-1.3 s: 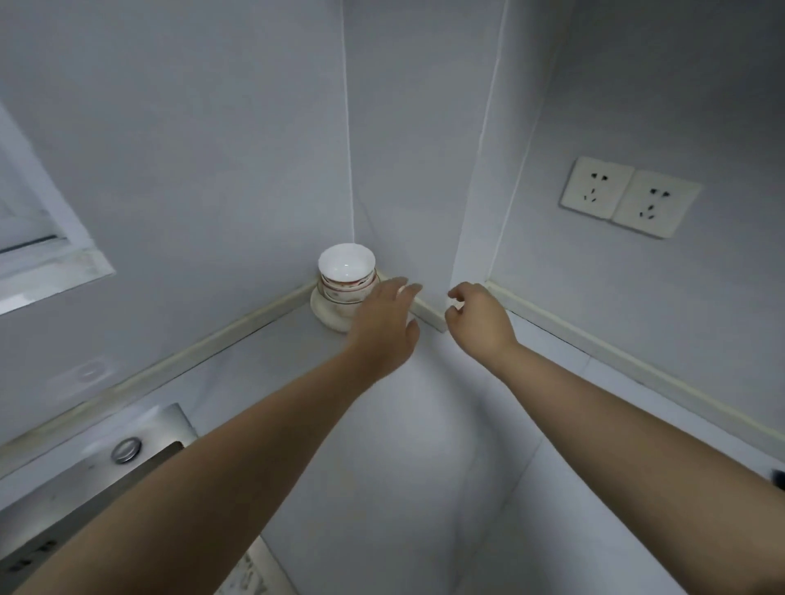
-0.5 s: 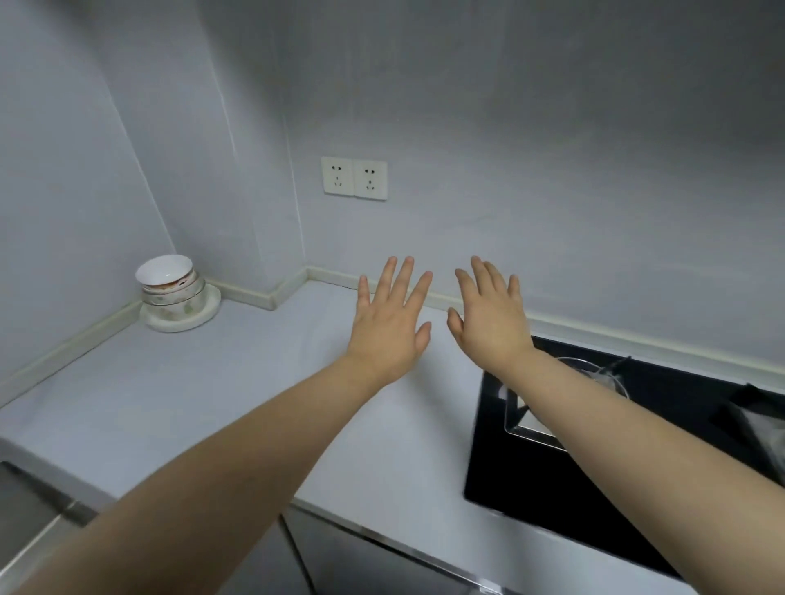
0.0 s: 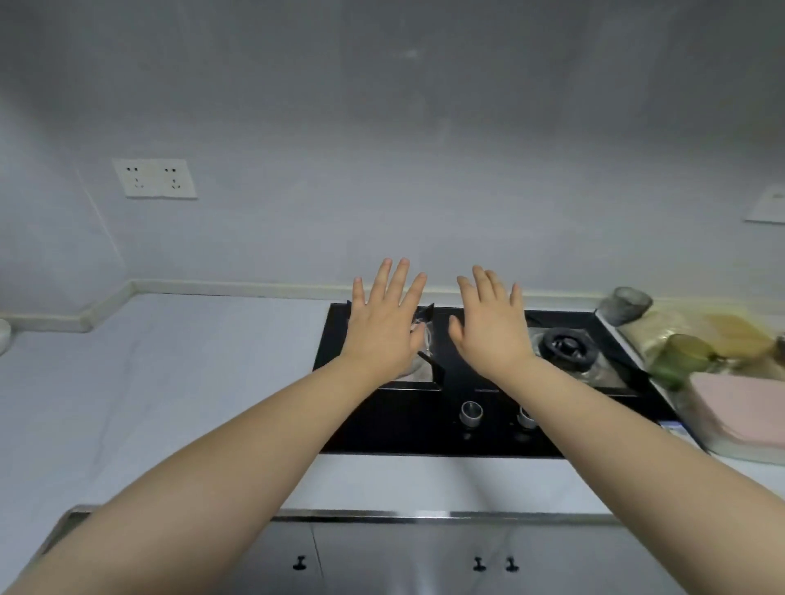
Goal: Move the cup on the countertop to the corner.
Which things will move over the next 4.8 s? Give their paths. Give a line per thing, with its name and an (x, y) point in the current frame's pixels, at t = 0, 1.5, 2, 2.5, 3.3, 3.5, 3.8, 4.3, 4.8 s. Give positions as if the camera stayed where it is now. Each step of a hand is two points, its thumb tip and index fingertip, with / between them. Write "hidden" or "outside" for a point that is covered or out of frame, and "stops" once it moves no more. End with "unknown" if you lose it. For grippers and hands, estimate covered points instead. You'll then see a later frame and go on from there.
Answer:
green ribbed mug: (682, 359) (682, 359) (679, 366) (656, 330) (597, 297) (600, 293) (619, 283) (608, 294) (521, 323)
small gray textured glass cup: (624, 307) (624, 307) (624, 307) (624, 307) (622, 310) (634, 295) (669, 281) (665, 287) (581, 313)
left hand: (424, 316)/(420, 267) (753, 345)/(757, 310) (725, 371)/(697, 335) (704, 318)/(676, 288) (628, 279)/(594, 262) (632, 274)/(596, 256) (658, 266)/(617, 247) (657, 273)/(610, 256) (561, 292)/(515, 288)
right hand: (452, 314)/(462, 273) outside (781, 359)/(770, 331) (744, 326)/(735, 300) (627, 309)/(630, 282) (639, 293)/(645, 268) (675, 278)/(683, 254) (678, 285)/(678, 255) (592, 320)/(591, 276)

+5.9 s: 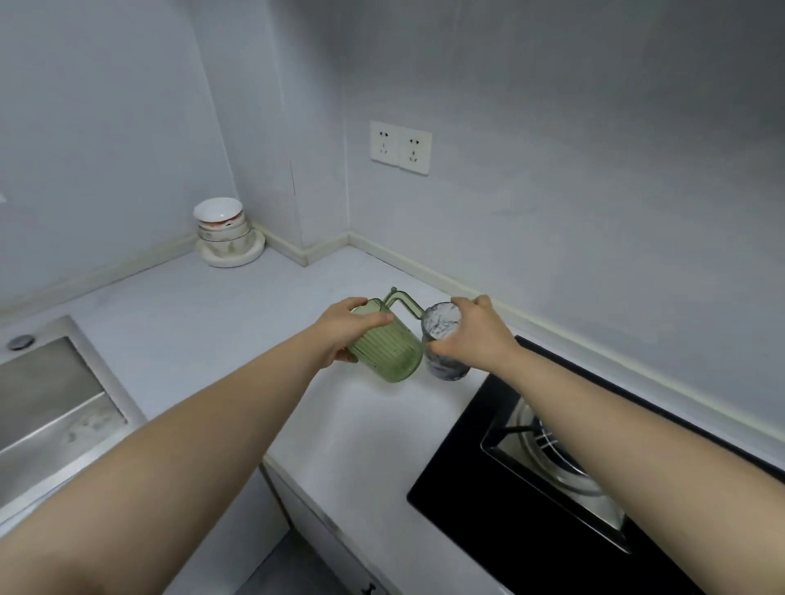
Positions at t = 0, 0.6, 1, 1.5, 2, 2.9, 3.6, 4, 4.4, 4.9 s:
green ribbed mug: (386, 342) (318, 278) (320, 256) (330, 255) (331, 254) (324, 255) stops
small gray textured glass cup: (444, 340) (351, 283) (348, 267) (356, 270) stops
left hand: (393, 315)/(371, 300) (325, 258)/(312, 247) (326, 249)/(318, 229) (336, 250)/(330, 229) (337, 251)/(332, 230) (394, 266)/(405, 243) outside outside unknown
right hand: (422, 345)/(450, 300) (334, 279)/(356, 252) (332, 264)/(355, 242) (341, 267)/(364, 243) (338, 266)/(365, 243) (412, 272)/(436, 244) outside unknown

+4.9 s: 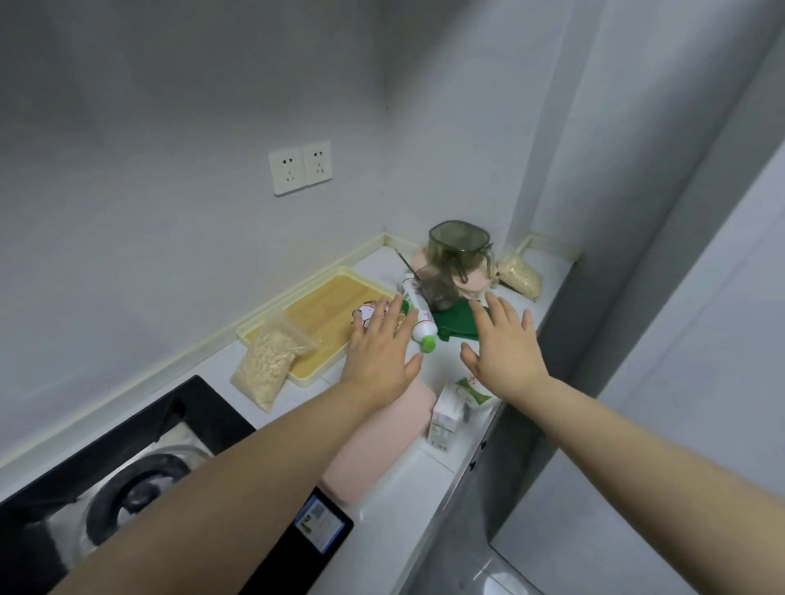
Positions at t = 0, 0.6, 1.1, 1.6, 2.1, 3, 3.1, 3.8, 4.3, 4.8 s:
gray ribbed mug with spoon: (437, 288) (437, 288) (432, 285) (435, 291) (427, 274) (250, 384) (212, 423) outside hidden hidden
spice bottle with green cap: (404, 310) (404, 310) (408, 314) (412, 308) (402, 281) (189, 463) (130, 534) hidden hidden hidden
left hand: (420, 349)/(412, 304) (417, 297)/(403, 272) (410, 311)/(400, 301) (410, 307)/(404, 299) (404, 279)/(393, 261) (187, 459)/(156, 411) (123, 535)/(88, 484) unknown
right hand: (462, 340)/(475, 295) (454, 288)/(454, 258) (446, 289)/(440, 264) (438, 295)/(450, 283) (428, 273)/(443, 266) (238, 421)/(265, 366) (189, 479)/(223, 409) unknown

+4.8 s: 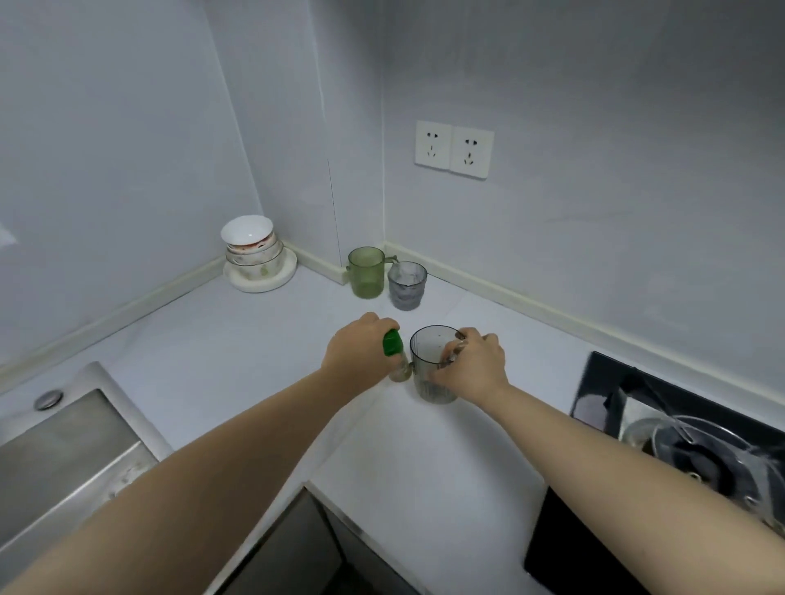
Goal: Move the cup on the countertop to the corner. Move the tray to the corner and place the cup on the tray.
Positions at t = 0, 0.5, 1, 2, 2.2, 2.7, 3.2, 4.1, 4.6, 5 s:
gray ribbed mug with spoon: (435, 363) (405, 345) (410, 328) (407, 325) (387, 307) (387, 307) hidden hidden hidden hidden
spice bottle with green cap: (396, 355) (361, 315) (367, 300) (359, 299) (359, 299) (359, 299) hidden hidden hidden hidden
left hand: (397, 350)/(396, 325) (357, 307)/(362, 288) (361, 292)/(369, 276) (394, 293)/(408, 275) (433, 301)/(449, 280) (736, 463)/(782, 410) outside unknown
right hand: (433, 365)/(460, 334) (378, 331)/(391, 326) (379, 316)/(390, 314) (421, 310)/(440, 290) (468, 317)/(487, 296) outside unknown

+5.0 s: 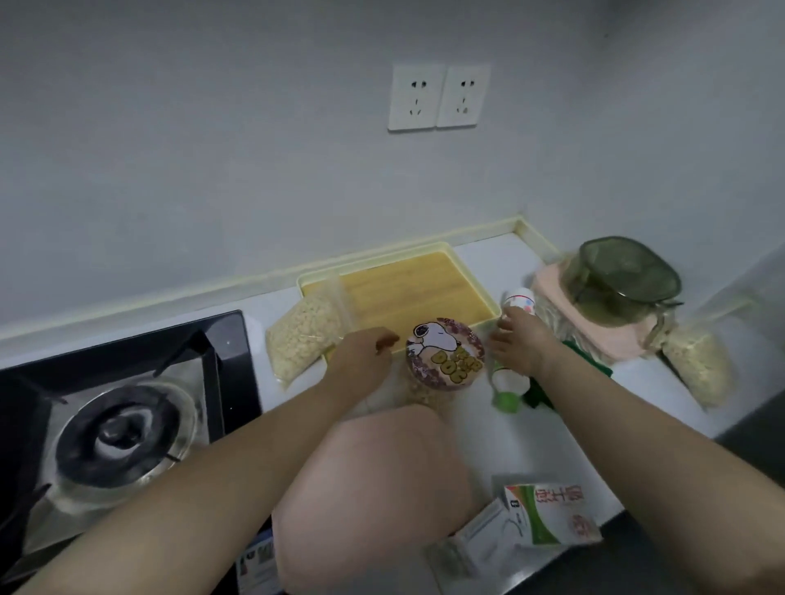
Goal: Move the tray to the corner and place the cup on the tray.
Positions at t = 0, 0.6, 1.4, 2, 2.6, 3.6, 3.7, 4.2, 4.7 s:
wood-grain tray with cream rim: (400, 301) (399, 305) (419, 278) (471, 238) (460, 202) (293, 277) (232, 305) outside outside
left hand: (379, 344)/(395, 334) (394, 304)/(405, 285) (405, 296)/(401, 274) (397, 281)/(383, 268) (391, 282)/(362, 272) (77, 387)/(106, 383) outside unknown
right hand: (491, 315)/(494, 326) (480, 293)/(483, 289) (509, 248)/(509, 244) (587, 234)/(582, 215) (604, 214)/(599, 187) (458, 306)/(453, 296) (410, 335)/(406, 321) outside outside

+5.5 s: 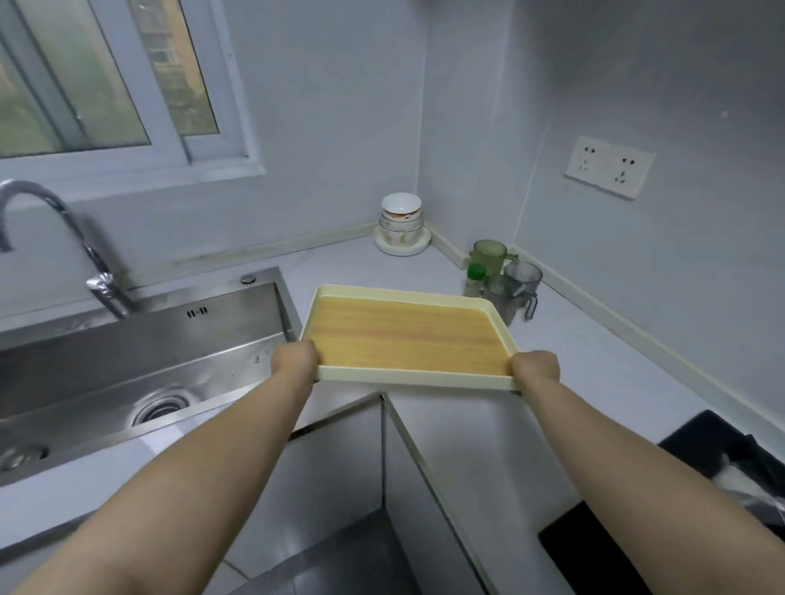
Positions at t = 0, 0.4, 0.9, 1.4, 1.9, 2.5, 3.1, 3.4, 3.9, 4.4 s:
wood-grain tray with cream rim: (406, 336) (362, 285) (368, 272) (369, 277) (363, 288) (354, 276) (345, 268) stops
left hand: (307, 344)/(307, 350) (289, 296)/(289, 303) (312, 283)/(314, 296) (317, 302)/(320, 303) (292, 285)/(296, 288) (315, 274)/(313, 270) (316, 288)/(312, 273) (314, 286)/(308, 272) (339, 280)/(337, 267) (419, 277)/(431, 272)
right hand: (519, 366)/(515, 366) (440, 306)/(443, 300) (420, 282)/(418, 283) (411, 286)/(417, 293) (419, 305)/(424, 312) (381, 311)/(381, 320) (370, 303)/(363, 317) (368, 302)/(362, 314) (389, 303)/(385, 306) (481, 267)/(482, 275)

